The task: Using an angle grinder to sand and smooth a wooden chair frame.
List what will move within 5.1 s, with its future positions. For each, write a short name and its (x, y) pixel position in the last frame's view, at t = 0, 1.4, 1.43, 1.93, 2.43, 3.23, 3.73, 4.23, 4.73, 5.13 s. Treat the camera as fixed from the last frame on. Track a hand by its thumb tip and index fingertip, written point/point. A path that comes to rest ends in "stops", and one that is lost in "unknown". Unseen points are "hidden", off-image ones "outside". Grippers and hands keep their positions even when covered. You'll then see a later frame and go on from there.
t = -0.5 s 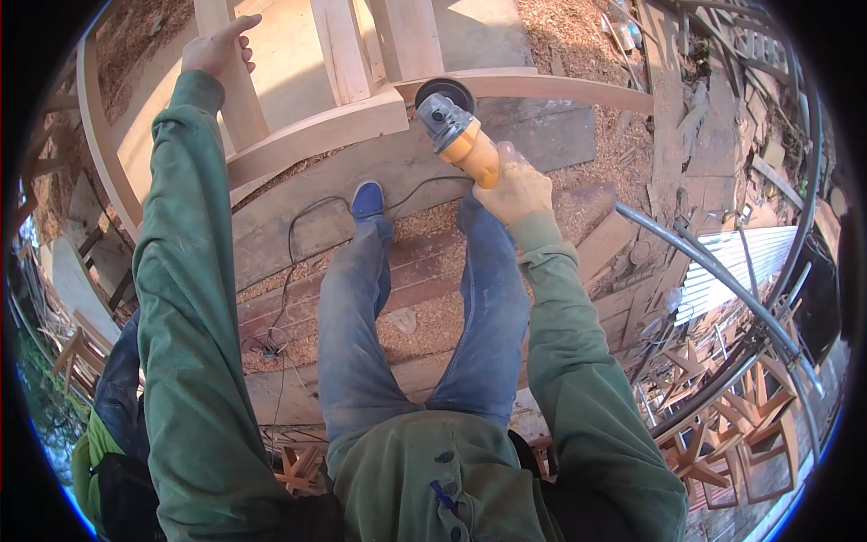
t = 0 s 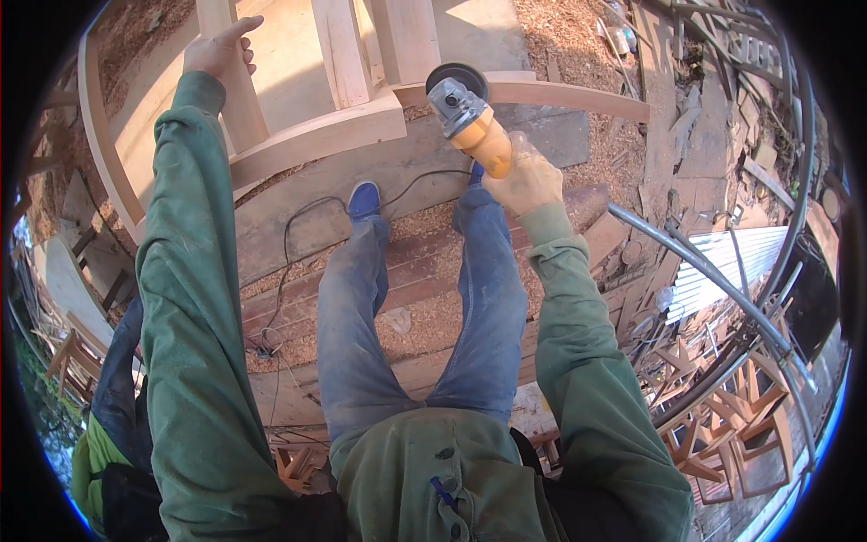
yellow angle grinder: (471, 123) (465, 117) (465, 118) (441, 133) (466, 121) (479, 130) (509, 135) (560, 143) (652, 161) (567, 157)
wooden chair frame: (343, 70) (338, 73) (338, 73) (337, 76) (335, 75) (334, 67) (333, 62) (320, 52) (322, 44) (322, 42)
right hand: (492, 172)/(512, 145) (493, 167)/(509, 136) (492, 168)/(509, 137) (471, 174)/(486, 143) (491, 172)/(510, 141) (501, 180)/(521, 152) (523, 187)/(547, 161) (564, 190)/(588, 170) (633, 199)/(655, 190) (567, 206)/(590, 185)

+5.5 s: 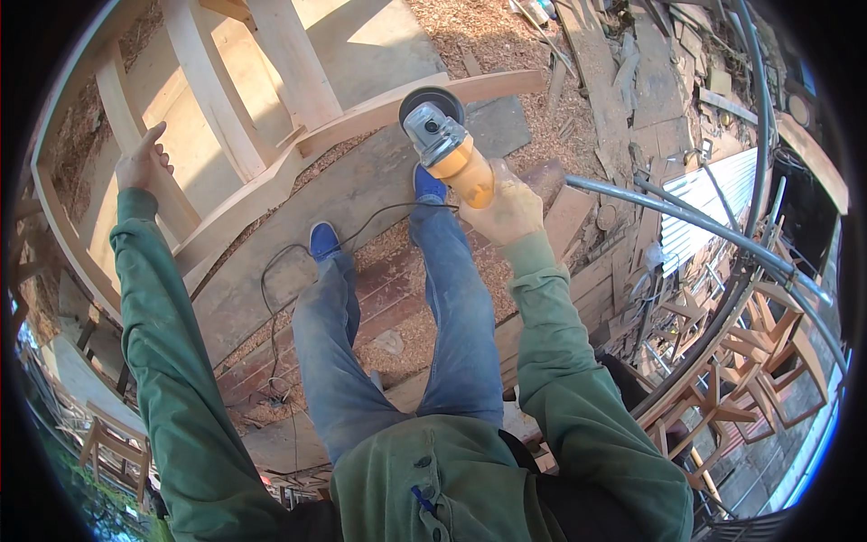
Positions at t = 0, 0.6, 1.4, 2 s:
yellow angle grinder: (450, 149) (515, 161) outside outside
wooden chair frame: (228, 118) (238, 110) (253, 75) (257, 89)
left hand: (164, 123)/(156, 133) (171, 117)/(163, 128) (209, 110)/(204, 124) (209, 132)/(205, 147)
right hand: (468, 199)/(488, 171) (508, 205)/(533, 183) (648, 84)/(664, 51) outside

